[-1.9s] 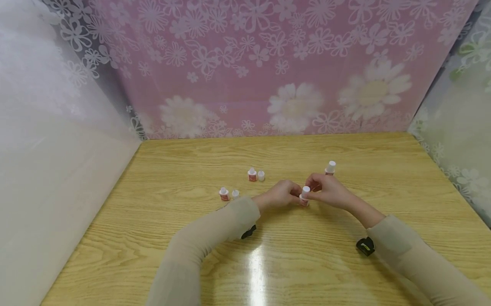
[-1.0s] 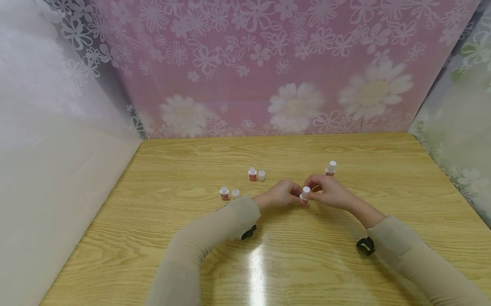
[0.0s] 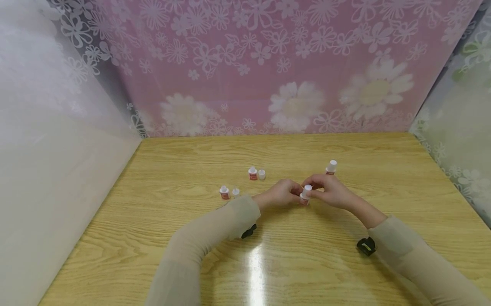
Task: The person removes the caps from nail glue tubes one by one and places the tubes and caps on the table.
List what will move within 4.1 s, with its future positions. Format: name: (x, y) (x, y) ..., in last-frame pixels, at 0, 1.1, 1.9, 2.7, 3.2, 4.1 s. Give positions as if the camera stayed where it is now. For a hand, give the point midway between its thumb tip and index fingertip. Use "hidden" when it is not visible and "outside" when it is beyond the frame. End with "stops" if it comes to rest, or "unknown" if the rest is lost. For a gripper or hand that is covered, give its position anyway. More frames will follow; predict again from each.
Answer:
white nail glue brush cap: (308, 190) (311, 180) stops
right hand: (308, 190) (311, 180) stops

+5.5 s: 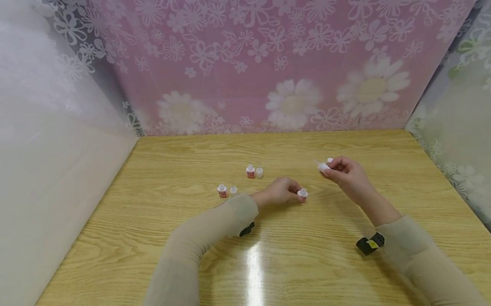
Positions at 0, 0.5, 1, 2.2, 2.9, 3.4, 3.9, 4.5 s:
white nail glue brush cap: (323, 167) (323, 169) (322, 172) (313, 196) stops
left hand: (309, 199) (309, 199) (310, 199) (309, 197) (308, 198) (307, 196) (304, 180) (307, 159)
right hand: (331, 170) (330, 172) (324, 172) (316, 197) (316, 198) (316, 197) (332, 178) (345, 169)

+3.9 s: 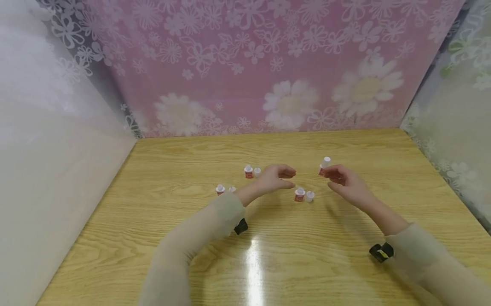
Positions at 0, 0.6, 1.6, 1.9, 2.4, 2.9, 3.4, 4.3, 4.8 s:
left hand: (301, 179) (304, 158) (320, 154) (322, 161) (323, 168) (329, 171) stops
right hand: (329, 177) (341, 168) (345, 161) (340, 160) (332, 162) (331, 163) (328, 164) stops

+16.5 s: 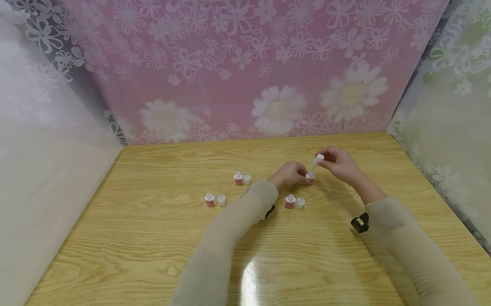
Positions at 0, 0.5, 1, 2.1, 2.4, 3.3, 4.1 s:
white nail glue brush cap: (319, 159) (319, 160) (320, 160) (321, 160) (321, 160) (330, 157) (327, 163)
right hand: (321, 159) (321, 160) (321, 160) (323, 160) (322, 159) (335, 158) (331, 166)

